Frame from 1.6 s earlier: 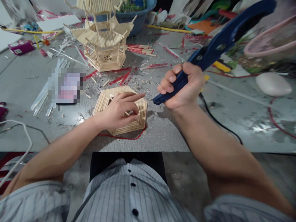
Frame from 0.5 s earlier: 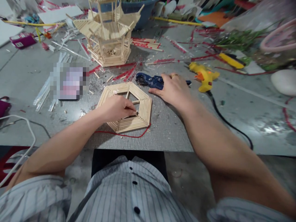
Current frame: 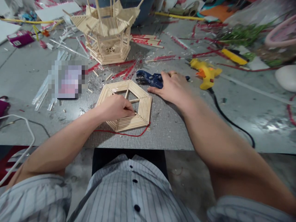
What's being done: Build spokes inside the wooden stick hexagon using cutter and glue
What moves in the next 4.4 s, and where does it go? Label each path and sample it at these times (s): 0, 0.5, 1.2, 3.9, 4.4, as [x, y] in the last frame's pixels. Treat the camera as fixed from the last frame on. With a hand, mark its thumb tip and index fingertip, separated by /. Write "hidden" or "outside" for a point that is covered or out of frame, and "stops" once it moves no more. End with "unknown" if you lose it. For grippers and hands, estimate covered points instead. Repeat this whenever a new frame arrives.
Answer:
blue ratchet cutter: [155, 80] [154, 80] [154, 80] [144, 87] [143, 88]
short wooden stick: [133, 112] [133, 113] [133, 113] [124, 89] [124, 89]
left hand: [132, 113]/[133, 116] [131, 113]/[131, 117] [131, 115]/[131, 117] [126, 90]/[120, 98] [125, 90]/[125, 97]
right hand: [145, 89]/[160, 74] [145, 89]/[160, 74] [146, 87]/[158, 75] [146, 96]/[143, 84] [143, 95]/[146, 86]

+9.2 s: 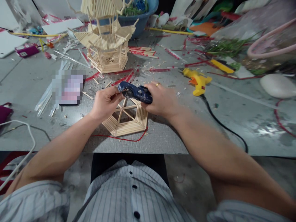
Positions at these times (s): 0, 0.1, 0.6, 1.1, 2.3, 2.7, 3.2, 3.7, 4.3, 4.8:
blue ratchet cutter: [139, 93] [141, 91] [139, 93] [138, 94] [141, 89] [147, 84] [146, 86] [146, 86] [145, 87] [147, 83]
short wooden stick: [123, 92] [125, 91] [123, 94] [121, 95] [127, 94] [130, 109] [132, 117] [131, 118] [130, 118] [129, 106]
left hand: [124, 95]/[121, 100] [124, 95]/[121, 98] [123, 94]/[117, 101] [121, 96]/[118, 100] [126, 95]/[124, 98] [130, 113]/[129, 115] [130, 118]/[131, 120] [129, 119]/[130, 122] [129, 120]/[128, 123] [128, 108]/[127, 112]
right hand: [142, 102]/[141, 90] [143, 101]/[142, 86] [142, 101]/[141, 88] [142, 102]/[141, 89] [143, 99]/[145, 89] [142, 94]/[152, 79] [141, 97]/[150, 82] [140, 97]/[151, 82] [140, 97]/[150, 82] [143, 93]/[149, 77]

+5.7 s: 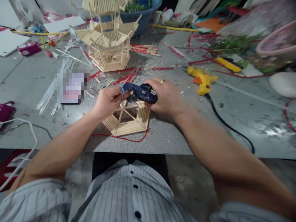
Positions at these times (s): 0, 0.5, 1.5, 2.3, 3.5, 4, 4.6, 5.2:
short wooden stick: [129, 93] [127, 93] [124, 95] [127, 92] [124, 95] [122, 96] [122, 95] [126, 95]
left hand: [128, 94]/[124, 102] [127, 94]/[121, 103] [123, 96]/[122, 103] [126, 94]/[121, 99] [123, 95]/[120, 99] [124, 95]/[121, 99] [122, 97]/[119, 100] [125, 96]/[119, 99]
right hand: [145, 101]/[142, 87] [146, 101]/[142, 89] [146, 101]/[144, 93] [145, 99]/[143, 86] [145, 102]/[142, 90] [145, 102]/[143, 91] [145, 102]/[144, 94] [145, 101]/[145, 95]

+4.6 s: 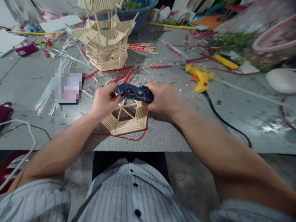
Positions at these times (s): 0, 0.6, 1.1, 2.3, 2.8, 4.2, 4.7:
blue ratchet cutter: [140, 93] [139, 93] [142, 88] [146, 83] stops
short wooden stick: [120, 94] [124, 94] [127, 94] [131, 116] stops
left hand: [120, 96]/[117, 99] [123, 95]/[117, 99] [126, 94]/[122, 99] [129, 118]/[129, 119] stops
right hand: [144, 101]/[142, 92] [143, 100]/[143, 94] [144, 98]/[145, 89] [139, 93]/[148, 77] [139, 94]/[147, 76] [138, 96]/[148, 79] [139, 96]/[147, 79]

